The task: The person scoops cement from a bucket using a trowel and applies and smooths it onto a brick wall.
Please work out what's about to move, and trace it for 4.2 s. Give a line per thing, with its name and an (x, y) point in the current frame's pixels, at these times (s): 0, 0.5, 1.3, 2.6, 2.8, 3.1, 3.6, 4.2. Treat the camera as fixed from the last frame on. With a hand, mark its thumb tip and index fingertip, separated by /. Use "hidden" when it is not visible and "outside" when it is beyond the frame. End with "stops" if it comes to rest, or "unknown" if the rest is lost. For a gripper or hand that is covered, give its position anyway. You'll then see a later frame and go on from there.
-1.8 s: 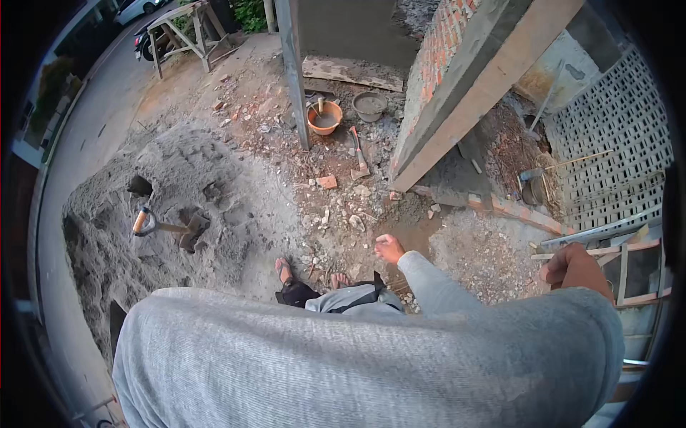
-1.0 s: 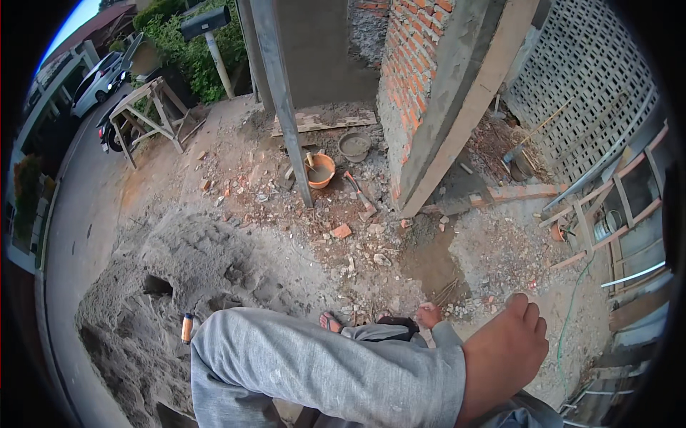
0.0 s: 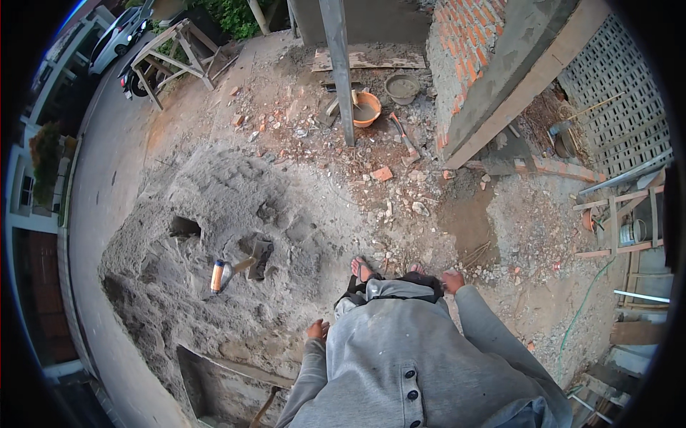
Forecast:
left hand: (318, 315)/(320, 314) (310, 267)/(312, 266) (268, 205)/(270, 206) (227, 102)/(230, 104) (230, 102)/(232, 105) (244, 67)/(245, 71) (306, 7)/(307, 12) (353, 17)/(352, 19)
right hand: (440, 274)/(440, 272) (438, 276)/(436, 276) (376, 152)/(378, 148) (305, 122)/(307, 126) (286, 144)/(288, 148) (313, 95)/(313, 98) (337, 52)/(340, 56) (308, 57)/(307, 63)

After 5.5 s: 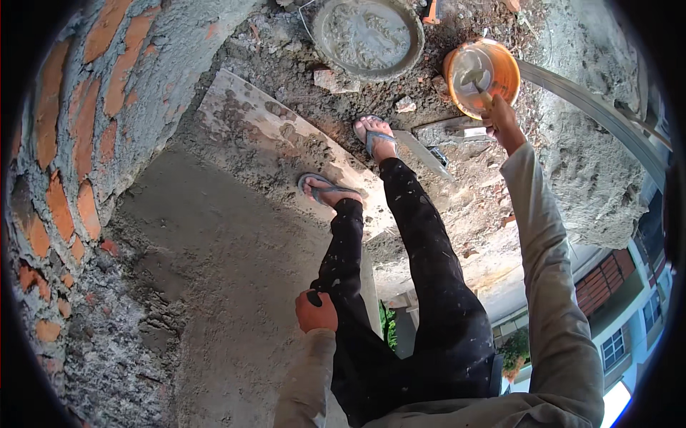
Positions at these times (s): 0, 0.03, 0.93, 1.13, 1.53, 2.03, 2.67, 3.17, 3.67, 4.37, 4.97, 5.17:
pointed steel trowel with wooden handle: (477, 85) (478, 84) (347, 39) (375, 21) (402, 33) (414, 15) (391, 55) (410, 15) (376, 43) (369, 37) (370, 47) (391, 42)
left hand: (321, 294)/(313, 292) (322, 295)/(314, 294) (340, 298)/(332, 298) (352, 284)/(342, 284) (344, 295)/(334, 294) (341, 292)/(333, 292) (336, 281)/(325, 281) (344, 287)/(335, 287) (347, 282)/(336, 282) (350, 288)/(341, 288) (343, 288)/(334, 288) (346, 282)/(338, 282)
right hand: (491, 92)/(487, 108) (493, 99)/(486, 117) (390, 65)/(376, 49) (412, 41)/(402, 33) (430, 55)/(429, 52) (429, 40)/(435, 43) (401, 78)/(405, 75) (405, 35)/(413, 41) (390, 55)/(392, 64) (387, 51)/(390, 48) (380, 60)/(385, 55) (403, 60)/(407, 58)

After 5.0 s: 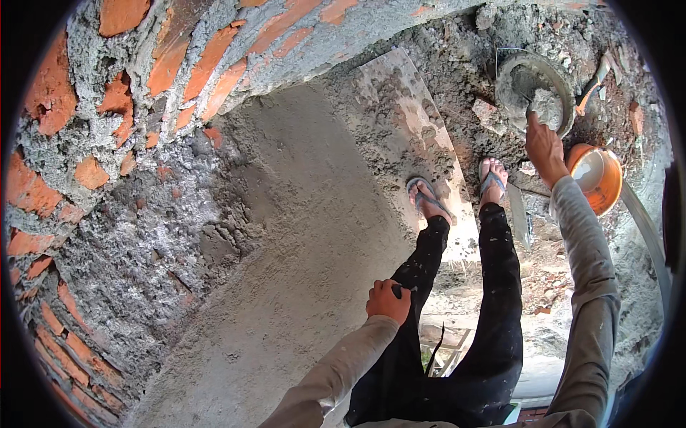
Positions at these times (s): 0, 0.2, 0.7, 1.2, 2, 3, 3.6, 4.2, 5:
pointed steel trowel with wooden handle: (535, 109) (550, 115) (583, 102) (535, 95) (536, 107) (527, 112) (543, 131) (545, 135) (486, 181)
left hand: (404, 291)/(396, 286) (410, 287)/(402, 283) (404, 290)/(398, 287) (398, 288)/(391, 285) (396, 290)/(390, 288) (399, 289)/(391, 287) (405, 289)/(396, 285) (418, 289)/(407, 284) (411, 287)/(403, 282)
right hand: (534, 123)/(537, 119) (549, 133)/(551, 133) (561, 117)/(565, 121) (544, 114)/(541, 128) (532, 133)/(537, 129) (535, 122)/(527, 131) (552, 141)/(541, 142) (552, 146)/(539, 144) (471, 231)/(479, 214)

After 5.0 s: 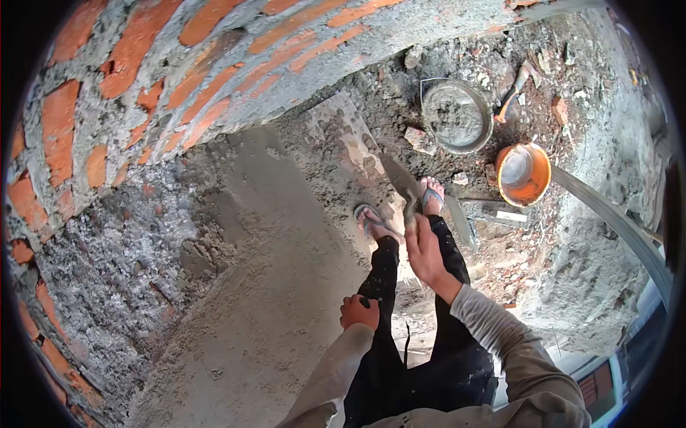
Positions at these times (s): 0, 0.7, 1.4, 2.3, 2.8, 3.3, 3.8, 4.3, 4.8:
pointed steel trowel with wooden handle: (405, 186) (456, 140) (181, 191) (302, 159) (275, 163) (320, 147) (180, 270) (485, 124) (435, 125)
left hand: (362, 301)/(353, 299) (365, 303)/(357, 303) (379, 307)/(368, 308) (365, 307)/(359, 303) (362, 308)/(357, 306) (367, 304)/(363, 304) (365, 301)/(360, 303) (347, 303)/(346, 305) (352, 304)/(350, 305)
right hand: (401, 229)/(405, 215) (468, 143)/(458, 149) (196, 254)/(200, 233) (303, 178)/(311, 171) (283, 180)/(288, 171) (326, 181)/(322, 177) (207, 310)/(206, 286) (472, 147)/(476, 144) (444, 143)/(443, 151)

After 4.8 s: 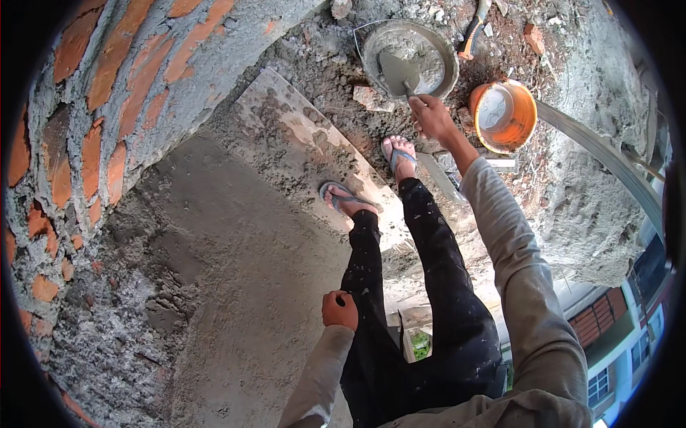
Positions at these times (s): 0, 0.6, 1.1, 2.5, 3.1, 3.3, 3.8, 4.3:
pointed steel trowel with wooden handle: (403, 78) (404, 81) (428, 90) (460, 69) (418, 102) (430, 91) (124, 335) (422, 124)
left hand: (347, 293)/(346, 293) (349, 294)/(348, 294) (355, 292)/(352, 292) (350, 293)/(349, 294) (347, 292)/(347, 293) (362, 286)/(358, 287) (374, 293)/(368, 291) (356, 294)/(353, 294)
right hand: (417, 97)/(418, 107) (422, 86)/(423, 94) (439, 97)/(432, 108) (454, 90)/(463, 87) (430, 103)/(427, 115) (442, 100)/(432, 111) (165, 359)/(155, 338) (424, 160)/(430, 155)

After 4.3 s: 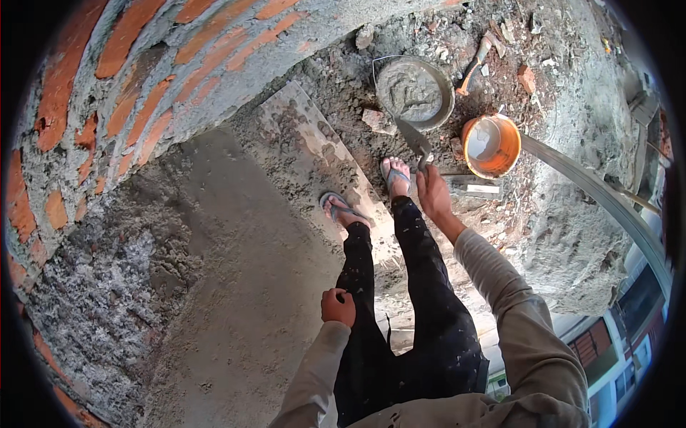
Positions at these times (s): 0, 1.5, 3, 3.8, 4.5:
pointed steel trowel with wooden handle: (419, 144) (154, 373) (427, 99) (417, 99) (255, 306)
left hand: (346, 293)/(343, 293) (369, 295)/(362, 290) (343, 292)/(341, 290) (355, 290)/(350, 289) (361, 300)/(353, 293)
right hand: (418, 174)/(423, 171) (194, 391)/(181, 374) (435, 113)/(439, 112) (429, 126)/(412, 126) (278, 335)/(273, 310)

